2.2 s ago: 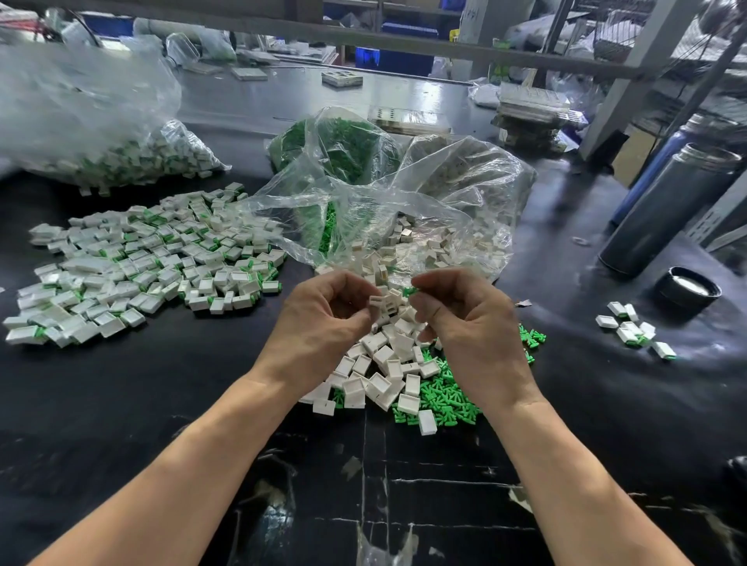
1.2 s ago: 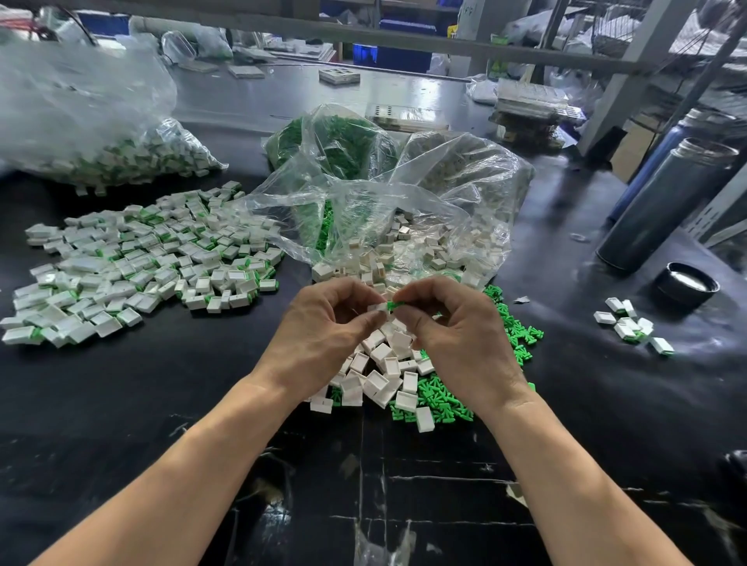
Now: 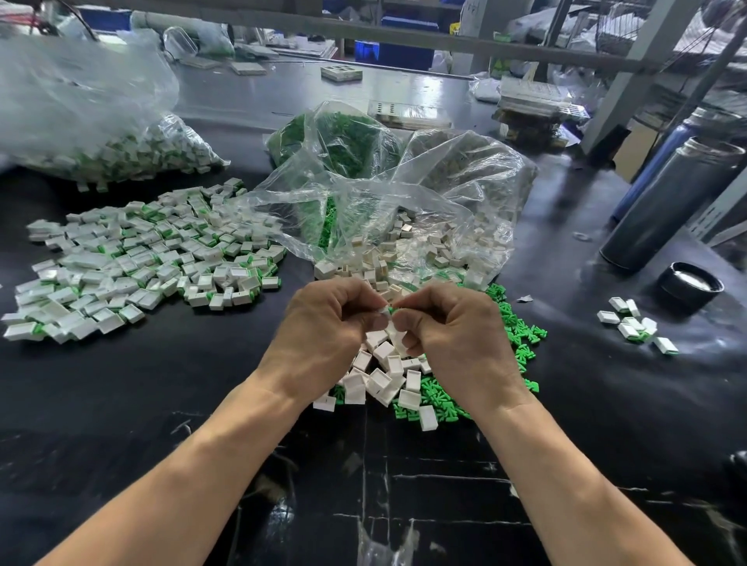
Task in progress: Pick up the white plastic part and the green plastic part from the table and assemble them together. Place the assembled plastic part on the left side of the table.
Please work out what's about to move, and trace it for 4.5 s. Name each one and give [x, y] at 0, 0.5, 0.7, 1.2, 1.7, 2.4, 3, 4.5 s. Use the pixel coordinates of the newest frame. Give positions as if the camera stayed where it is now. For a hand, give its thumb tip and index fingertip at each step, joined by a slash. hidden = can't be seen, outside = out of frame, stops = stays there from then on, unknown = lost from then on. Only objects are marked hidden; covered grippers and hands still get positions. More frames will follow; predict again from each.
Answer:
white plastic housing: [383, 312] [390, 309] [393, 307] [401, 304] [413, 302] [412, 303] hidden hidden
green plastic clip: [389, 310] [398, 307] [401, 305] [411, 301] [417, 298] hidden hidden hidden
left hand: [379, 322]/[388, 314] [376, 323]/[386, 316] [372, 320]/[387, 319] [406, 312]/[403, 305] [419, 309]/[417, 303] [424, 311]/[420, 306] [417, 309]/[417, 306] [253, 269]/[255, 268]
right hand: [396, 317]/[393, 315] [396, 318]/[391, 319] [396, 320]/[391, 321] [437, 262]/[392, 322] [437, 271]/[387, 310] [434, 272]/[390, 305] [430, 273]/[400, 316] [443, 274]/[443, 285]

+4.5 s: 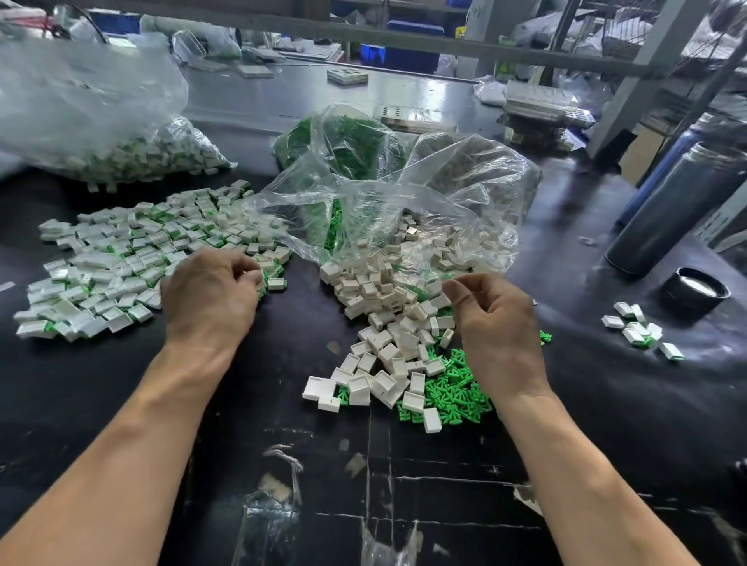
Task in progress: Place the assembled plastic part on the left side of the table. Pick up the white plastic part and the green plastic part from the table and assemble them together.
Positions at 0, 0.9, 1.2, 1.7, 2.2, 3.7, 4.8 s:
white plastic housing: hidden hidden [357, 306] [363, 291] [373, 277] [388, 295] [394, 303]
green plastic clip: hidden hidden hidden hidden hidden [447, 284] [403, 299]
left hand: [260, 270]/[262, 268] [363, 308]/[354, 293] [362, 306]/[354, 300] [366, 300]/[368, 271] [369, 281]/[377, 261] [390, 308]/[395, 298] [398, 311]/[398, 304]
right hand: [448, 277]/[448, 287] [486, 308]/[488, 314] [481, 313]/[487, 319] [473, 317]/[482, 320] [477, 318]/[481, 320] [441, 290]/[442, 274] [407, 305]/[404, 291]

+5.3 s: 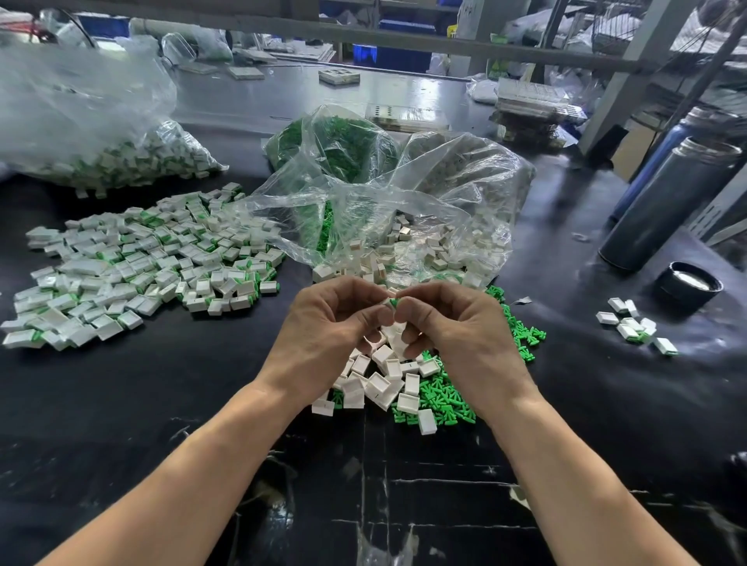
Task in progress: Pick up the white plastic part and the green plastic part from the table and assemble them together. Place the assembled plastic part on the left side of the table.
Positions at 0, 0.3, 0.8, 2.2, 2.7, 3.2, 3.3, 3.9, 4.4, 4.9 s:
white plastic housing: [386, 305] [387, 310] [386, 313] [413, 304] [409, 304] [408, 302] [407, 303] [387, 294] hidden hidden
green plastic clip: [393, 303] [392, 309] hidden [419, 299] [414, 300] [404, 296] [403, 295] [392, 290] hidden hidden
left hand: [389, 312]/[389, 304] [385, 319]/[389, 310] [375, 322]/[387, 312] [421, 311]/[423, 301] [422, 312]/[419, 309] [417, 312]/[415, 308] [416, 311]/[416, 307] [393, 303]/[388, 293] [327, 301]/[328, 301] [256, 292]/[254, 286]
right hand: [400, 306]/[397, 302] [400, 309]/[396, 309] [395, 310]/[393, 307] [430, 281]/[379, 301] [425, 283]/[379, 296] [422, 285]/[374, 297] [423, 282]/[372, 292] [399, 287]/[399, 289] [417, 290]/[416, 300] [473, 289]/[473, 300]

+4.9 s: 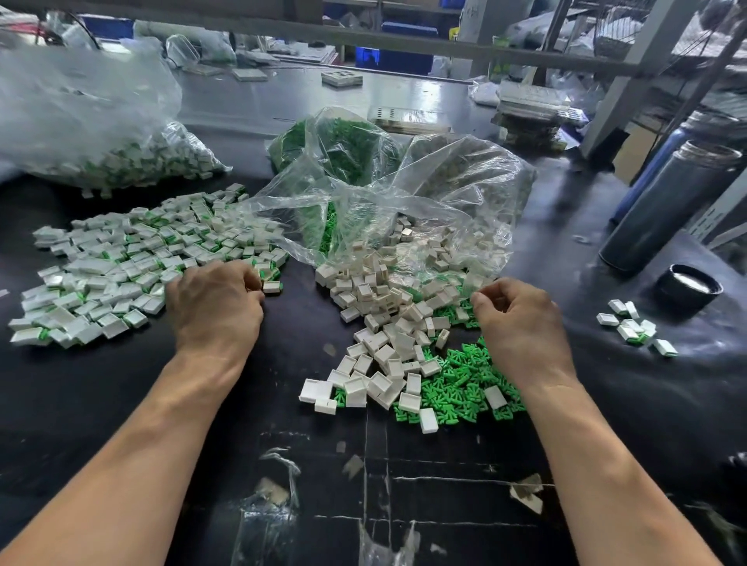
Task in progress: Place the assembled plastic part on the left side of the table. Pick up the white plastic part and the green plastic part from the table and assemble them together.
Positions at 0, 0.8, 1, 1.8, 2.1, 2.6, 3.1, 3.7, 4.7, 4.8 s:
white plastic housing: hidden [350, 314] [350, 314] [369, 284] [380, 290] [408, 312] [396, 300] [390, 302] [390, 308] [390, 309]
green plastic clip: hidden hidden hidden [460, 298] [437, 297] [416, 293] [416, 287] [399, 298] [396, 306] [394, 308]
left hand: [260, 292]/[258, 286] [361, 315]/[343, 308] [360, 316]/[346, 311] [369, 294]/[371, 280] [383, 297]/[382, 286] [410, 317]/[410, 307] [397, 306]/[398, 299] [392, 309]/[391, 299] [389, 316]/[391, 313] [386, 316]/[389, 314]
right hand: [475, 291]/[474, 301] [459, 313]/[472, 319] [469, 307]/[474, 319] [466, 287]/[470, 290] [442, 289]/[444, 295] [423, 288]/[418, 290] [423, 293]/[416, 279] [405, 302]/[406, 299] [402, 311]/[402, 313] [400, 311]/[400, 312]

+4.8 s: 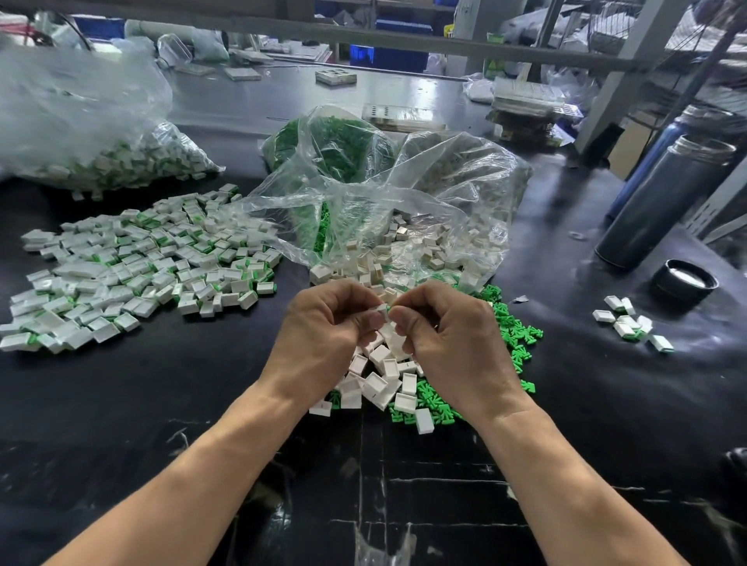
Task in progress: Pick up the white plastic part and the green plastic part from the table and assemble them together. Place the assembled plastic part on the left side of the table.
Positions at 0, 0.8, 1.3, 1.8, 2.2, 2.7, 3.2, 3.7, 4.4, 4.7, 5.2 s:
white plastic housing: [384, 309] [385, 302] [404, 305] [403, 306] [401, 306] [384, 294] [386, 308] [337, 306] [278, 303] [255, 302] [255, 302]
green plastic clip: [389, 308] [392, 303] [408, 301] [402, 298] [396, 294] [390, 290] hidden hidden hidden hidden hidden
left hand: [381, 316]/[383, 314] [384, 310]/[386, 305] [409, 312]/[408, 305] [411, 312]/[408, 310] [410, 312]/[408, 310] [393, 306]/[390, 294] [397, 316]/[400, 300] [353, 312]/[355, 294] [284, 294]/[280, 286] [355, 330]/[347, 332] [383, 341]/[361, 335]
right hand: [394, 311]/[395, 312] [404, 298]/[394, 303] [419, 271]/[368, 307] [422, 288]/[383, 318] [417, 290]/[374, 308] [402, 281]/[395, 297] [393, 294]/[397, 309] [419, 285]/[418, 300] [455, 327]/[461, 331] [437, 361]/[450, 354] [437, 347]/[449, 345]

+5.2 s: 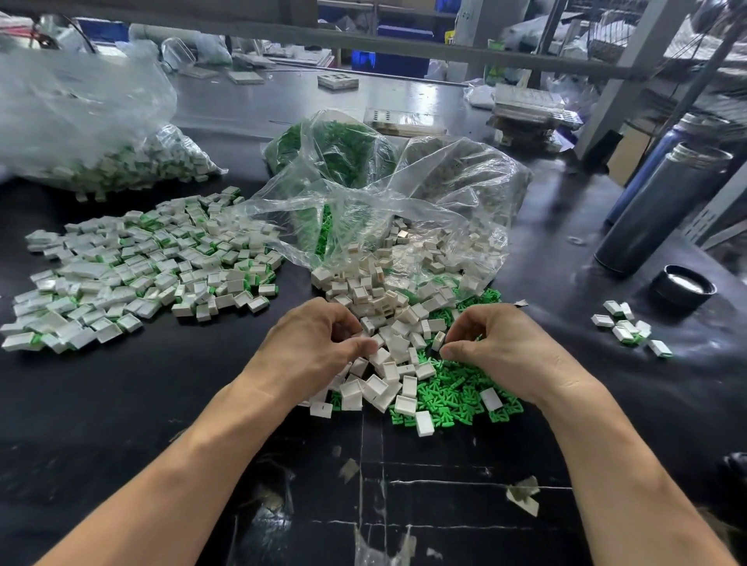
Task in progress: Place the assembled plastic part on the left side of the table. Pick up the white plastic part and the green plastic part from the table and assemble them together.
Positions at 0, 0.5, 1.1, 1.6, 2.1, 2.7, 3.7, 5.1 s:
white plastic housing: [369, 340] [372, 336] [363, 303] [383, 299] [388, 300] [390, 301] [384, 312] [405, 308]
green plastic clip: hidden [438, 310] [424, 297] [399, 300] [401, 295] [401, 296] [389, 311] [409, 304]
left hand: [384, 344]/[362, 338] [379, 339]/[371, 334] [360, 308]/[367, 297] [375, 307]/[386, 284] [384, 310]/[386, 296] [383, 303]/[386, 305] [386, 322]/[387, 315] [413, 317]/[406, 312]
right hand: [437, 349]/[449, 348] [444, 305]/[439, 307] [432, 297]/[425, 290] [402, 306]/[400, 291] [403, 301]/[404, 285] [398, 303]/[401, 290] [395, 316]/[394, 313] [418, 277]/[372, 320]

